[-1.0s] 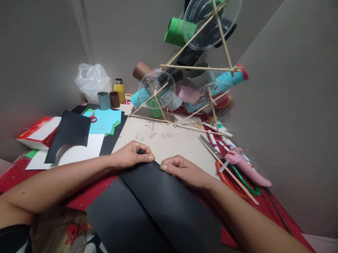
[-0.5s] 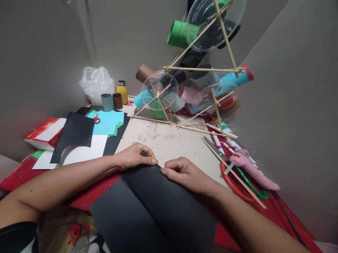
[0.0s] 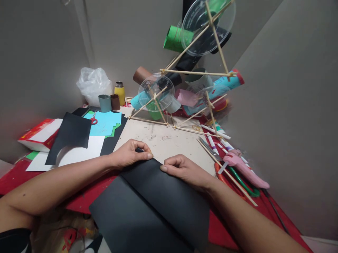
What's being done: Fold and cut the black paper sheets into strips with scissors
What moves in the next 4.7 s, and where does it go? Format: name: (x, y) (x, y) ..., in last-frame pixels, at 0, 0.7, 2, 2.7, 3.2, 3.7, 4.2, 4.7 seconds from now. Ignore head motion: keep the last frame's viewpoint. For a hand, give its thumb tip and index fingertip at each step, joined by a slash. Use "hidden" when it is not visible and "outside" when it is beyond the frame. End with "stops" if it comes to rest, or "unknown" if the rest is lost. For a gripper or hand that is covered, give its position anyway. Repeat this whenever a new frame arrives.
folded black paper sheet: (151, 209) (152, 208) (169, 198) (164, 161) (160, 184) (155, 185) (154, 174) (156, 152)
left hand: (155, 156)/(150, 158) (152, 155)/(142, 163) (148, 144)/(137, 153) (139, 132)/(141, 131) (140, 134)/(141, 141) (144, 138)/(143, 143) (140, 132)/(138, 136) (127, 121)/(134, 127)
right hand: (161, 170)/(176, 176) (164, 166)/(166, 173) (179, 160)/(185, 167) (195, 133)/(192, 144) (179, 153)/(180, 162) (181, 155)/(183, 163) (182, 145)/(183, 152) (192, 134)/(190, 140)

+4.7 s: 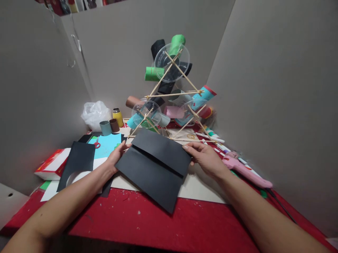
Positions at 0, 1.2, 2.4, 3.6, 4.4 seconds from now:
folded black paper sheet: (155, 167) (164, 198) (165, 203) (161, 199) (158, 194)
left hand: (127, 142)/(133, 146) (140, 159)/(142, 154) (153, 188)/(155, 167) (159, 191)/(157, 165) (143, 194)/(145, 167)
right hand: (181, 146)/(183, 152) (175, 158)/(175, 162) unknown

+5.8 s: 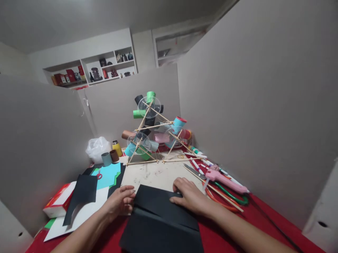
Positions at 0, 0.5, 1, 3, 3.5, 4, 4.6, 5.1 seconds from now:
folded black paper sheet: (161, 221) (162, 225) (160, 223) (154, 220) (149, 224) (151, 224) (148, 187) (141, 184)
left hand: (135, 189)/(133, 188) (146, 188)/(142, 185) (139, 181)/(138, 189) (138, 181)/(140, 185) (141, 186)/(143, 191) (133, 177)/(135, 184) (129, 174)/(136, 174) (132, 180)/(130, 184)
right hand: (173, 200)/(175, 193) (174, 199)/(176, 196) (165, 186)/(170, 189) (158, 174)/(158, 176) (140, 188)/(155, 187) (168, 194)/(177, 203) (166, 179)/(170, 186) (161, 186)/(164, 187)

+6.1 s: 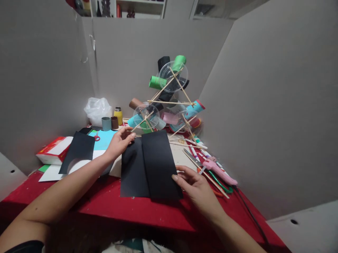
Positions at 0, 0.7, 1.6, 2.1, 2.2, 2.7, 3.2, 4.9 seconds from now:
folded black paper sheet: (148, 167) (143, 192) (154, 185) (157, 168) (158, 162) (169, 165) (182, 145) hidden
left hand: (137, 134)/(135, 130) (157, 123)/(151, 130) (148, 146)/(143, 146) (141, 135)/(137, 134) (139, 134)/(135, 133) (141, 139)/(138, 137) (136, 138)/(140, 130) unknown
right hand: (173, 176)/(170, 169) (179, 180)/(173, 175) (189, 176)/(183, 168) (218, 179)/(196, 187) (216, 178)/(195, 182) (206, 171)/(196, 171) (203, 166)/(203, 159) unknown

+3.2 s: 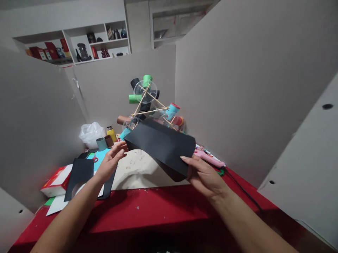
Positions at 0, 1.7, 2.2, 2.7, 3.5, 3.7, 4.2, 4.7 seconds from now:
folded black paper sheet: (161, 145) hidden (159, 176) (159, 175) (154, 178) (155, 178) (151, 178) (153, 186)

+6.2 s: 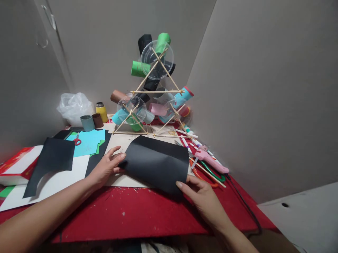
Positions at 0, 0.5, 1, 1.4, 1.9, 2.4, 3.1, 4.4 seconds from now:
folded black paper sheet: (156, 164) (150, 163) (155, 188) (152, 184) (151, 181) (152, 187) (151, 182) (149, 192)
left hand: (124, 154)/(122, 146) (128, 163)/(129, 149) (124, 186)/(130, 178) (120, 176)/(131, 175) (120, 164)/(131, 159) (138, 170)/(146, 157) (137, 177)/(146, 164) (148, 161)/(147, 146)
right hand: (176, 182)/(174, 184) (184, 177)/(190, 154) (184, 180)/(174, 172) (179, 178)/(168, 176) (186, 184)/(173, 177) (168, 176)/(162, 165) (169, 178)/(160, 173) (138, 175)/(135, 157)

